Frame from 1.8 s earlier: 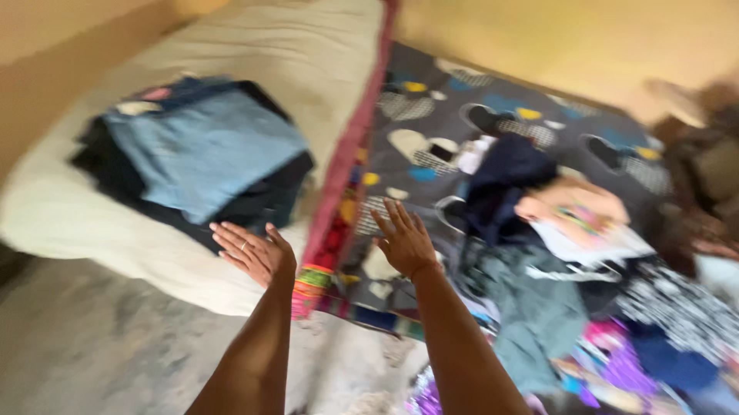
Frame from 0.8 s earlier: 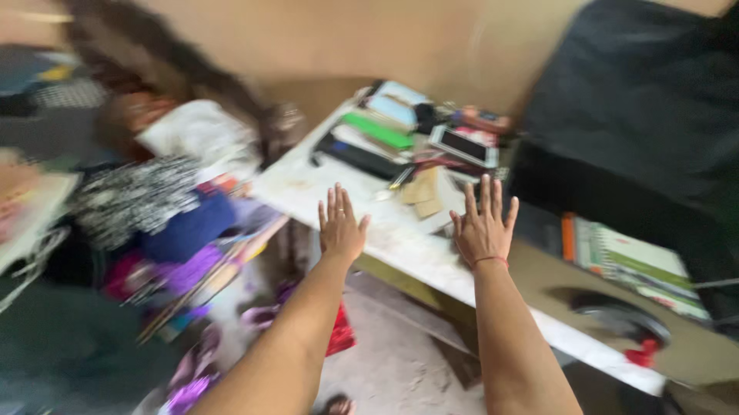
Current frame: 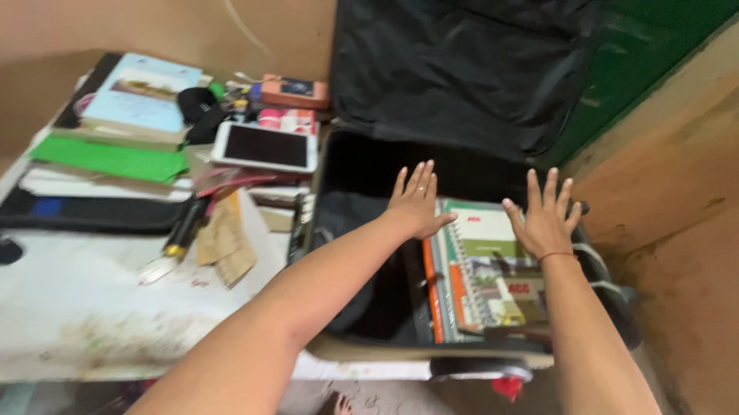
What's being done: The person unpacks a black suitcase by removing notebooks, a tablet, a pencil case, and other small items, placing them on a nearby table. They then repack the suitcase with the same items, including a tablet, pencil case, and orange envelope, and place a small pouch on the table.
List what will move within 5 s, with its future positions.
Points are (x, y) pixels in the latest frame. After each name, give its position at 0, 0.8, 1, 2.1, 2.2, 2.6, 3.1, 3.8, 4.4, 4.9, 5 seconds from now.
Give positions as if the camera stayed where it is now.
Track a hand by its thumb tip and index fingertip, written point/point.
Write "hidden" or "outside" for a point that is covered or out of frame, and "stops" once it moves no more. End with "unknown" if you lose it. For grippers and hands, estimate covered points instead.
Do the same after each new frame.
white and green ACC spiral notebook: (499, 267) (509, 269) (507, 269) (504, 253) (504, 254) (514, 224) (520, 162) (509, 165) stops
left hand: (455, 216)/(433, 173) (443, 231)/(423, 191) (442, 242)/(424, 202) (464, 232)/(459, 240) (466, 232)/(461, 242) (462, 210)/(454, 213) (467, 185)/(460, 159) (443, 170)/(447, 180) (446, 158)/(450, 170) stops
right hand: (505, 202)/(532, 171) (521, 240)/(541, 254) (519, 237)/(541, 252) (523, 211)/(526, 235) (520, 211)/(524, 234) (545, 187)/(525, 200) (565, 172)/(547, 162) (543, 184)/(527, 183) (549, 181)/(528, 182) stops

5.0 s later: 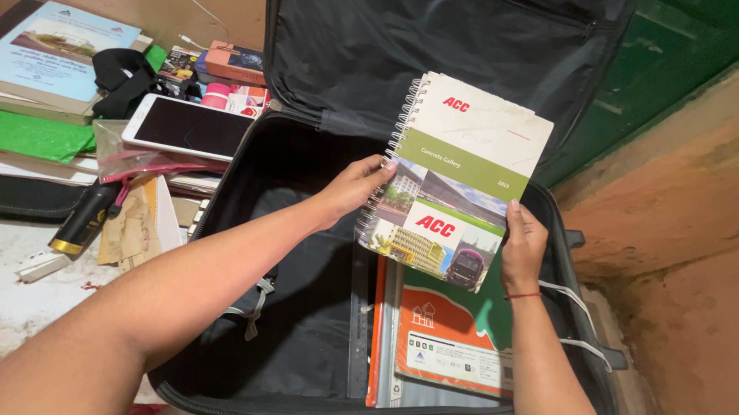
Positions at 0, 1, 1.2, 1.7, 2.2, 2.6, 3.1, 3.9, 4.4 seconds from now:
white and green ACC spiral notebook: (454, 181) (453, 183) (458, 180) (449, 165) (125, 20) outside outside (44, 54) (42, 54)
left hand: (394, 164)/(402, 176) (392, 162)/(400, 175) (395, 161)/(404, 174) (376, 132)/(390, 152) outside/(84, 22) outside outside (43, 133)/(4, 44) (44, 125)/(2, 43)
right hand: (515, 204)/(494, 203) (515, 199)/(498, 197) (521, 200)/(502, 196) (533, 176)/(515, 173) (264, 29)/(263, 36) (81, 175)/(109, 165) (47, 85)/(74, 72) (113, 123)/(120, 124) (116, 117)/(126, 105)

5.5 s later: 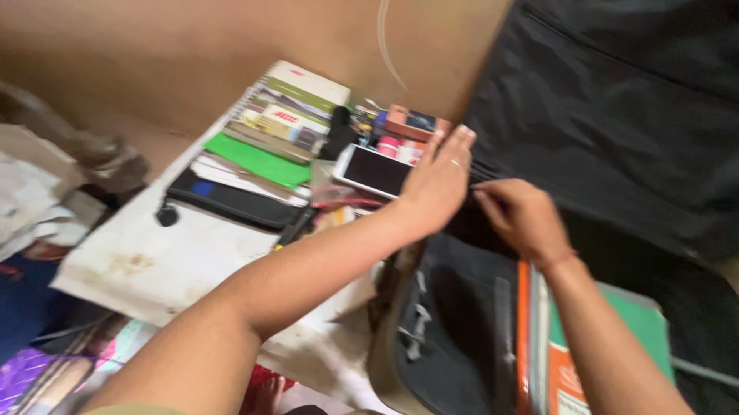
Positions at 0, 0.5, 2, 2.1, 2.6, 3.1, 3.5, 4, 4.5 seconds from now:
green and orange notebook: (618, 346) (613, 359) (629, 339) (633, 319) (532, 274) (553, 158) outside (260, 110) (279, 99)
left hand: (452, 186)/(461, 150) (537, 324)/(534, 289) (590, 303)/(548, 284) (610, 256)/(597, 262) (554, 234)/(548, 230) (491, 109)/(485, 110) (338, 1)/outside (240, 86)/(241, 75) (276, 96)/(258, 74)
right hand: (481, 196)/(482, 190) (660, 339)/(671, 340) (669, 294)/(654, 297) (712, 282)/(653, 269) (575, 319)/(563, 316) (609, 199)/(602, 180) (358, 4)/outside (280, 147)/(280, 104) (272, 156)/(295, 113)

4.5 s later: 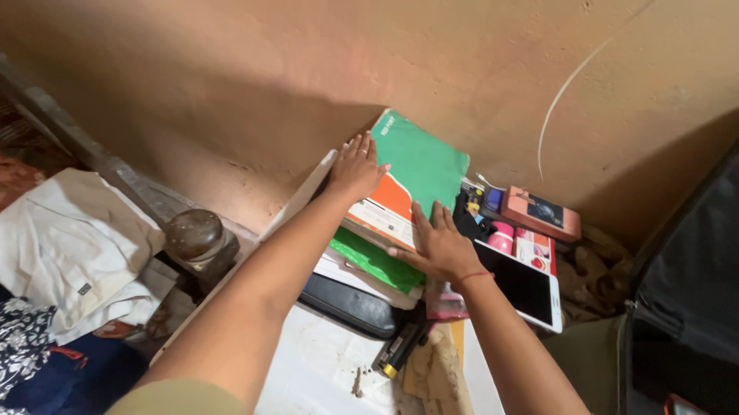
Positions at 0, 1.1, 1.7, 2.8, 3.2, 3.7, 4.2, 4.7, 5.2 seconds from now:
green and orange notebook: (406, 184) (395, 168) (395, 168) (395, 168) (395, 168) (395, 168) (395, 168) hidden hidden
grey file folder: hidden outside outside outside outside outside outside (416, 194) (411, 195)
left hand: (386, 165)/(369, 137) outside outside outside outside outside outside (370, 169)/(350, 167) (361, 175)/(342, 183)
right hand: (390, 253)/(417, 199) outside outside outside outside outside outside (464, 214)/(474, 222) (459, 222)/(466, 233)

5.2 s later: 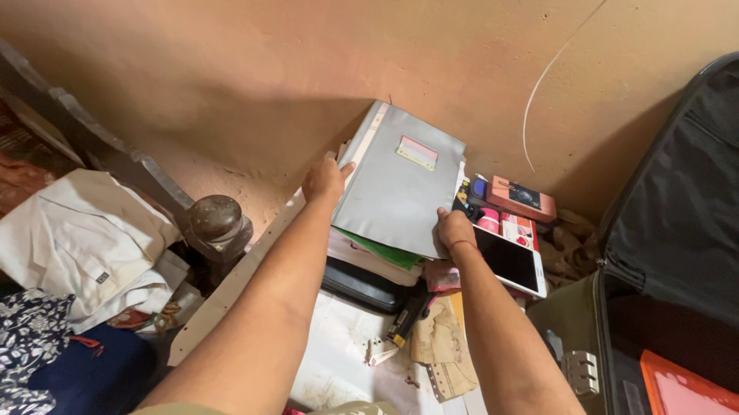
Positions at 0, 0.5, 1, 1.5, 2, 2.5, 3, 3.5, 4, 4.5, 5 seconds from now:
grey file folder: (398, 182) (397, 180) (391, 195) stops
white tablet with clear pink pouch: (508, 261) (508, 261) (473, 251) (562, 277) (717, 323) (595, 369) (584, 370) stops
salmon box and red-white box: (521, 203) (521, 203) (521, 203) (521, 203) (521, 203) (521, 203) (521, 203) (521, 203) (520, 212) (515, 218) (524, 208)
left hand: (353, 166)/(335, 175) (351, 164)/(332, 166) (376, 173)/(348, 147) (531, 259)/(504, 210) outside/(697, 249) (676, 400)/(642, 332) outside/(702, 329) (505, 195)/(485, 143) (428, 200)/(409, 169) stops
right hand: (441, 209)/(447, 221) (439, 206)/(446, 219) (489, 293)/(488, 224) (498, 281)/(491, 220) (718, 380)/outside (614, 411)/(617, 353) (641, 350)/(635, 342) (504, 197)/(532, 164) (488, 233)/(528, 202) (501, 238)/(534, 206) (509, 223)/(538, 192)

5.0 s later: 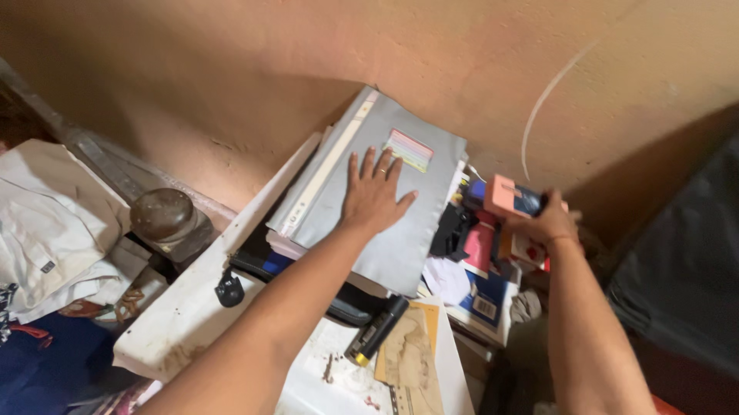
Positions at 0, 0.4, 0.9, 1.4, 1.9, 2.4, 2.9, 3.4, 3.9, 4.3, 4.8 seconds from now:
salmon box and red-white box: (525, 210) (643, 269) (646, 396) (632, 380) stops
pink tube: (479, 244) (479, 244) (479, 244) (479, 244) (481, 237) (485, 243) (651, 346) (611, 385) (626, 395) (643, 407) outside
blue pencil case: (477, 191) (477, 191) (477, 191) (477, 191) (477, 191) (477, 191) (477, 191) (477, 191) (490, 196) (475, 213) (632, 248)
left hand: (413, 194)/(395, 157) (530, 248)/(512, 207) (630, 375)/(647, 344) (621, 306)/(622, 277) (404, 213)/(387, 171) (406, 207)/(386, 167) (636, 363)/(639, 309) (648, 372)/(645, 327) (432, 204)/(423, 151) (407, 210)/(388, 160) (465, 252)/(455, 205)
right hand: (506, 225)/(543, 191) (634, 295)/(675, 235) (634, 413)/(668, 372) (643, 336)/(640, 318) (487, 244)/(482, 215) (471, 237)/(490, 212) (625, 363)/(667, 334) (596, 405)/(612, 387) (502, 210)/(511, 200) (483, 231)/(494, 204) (650, 342)/(662, 255)

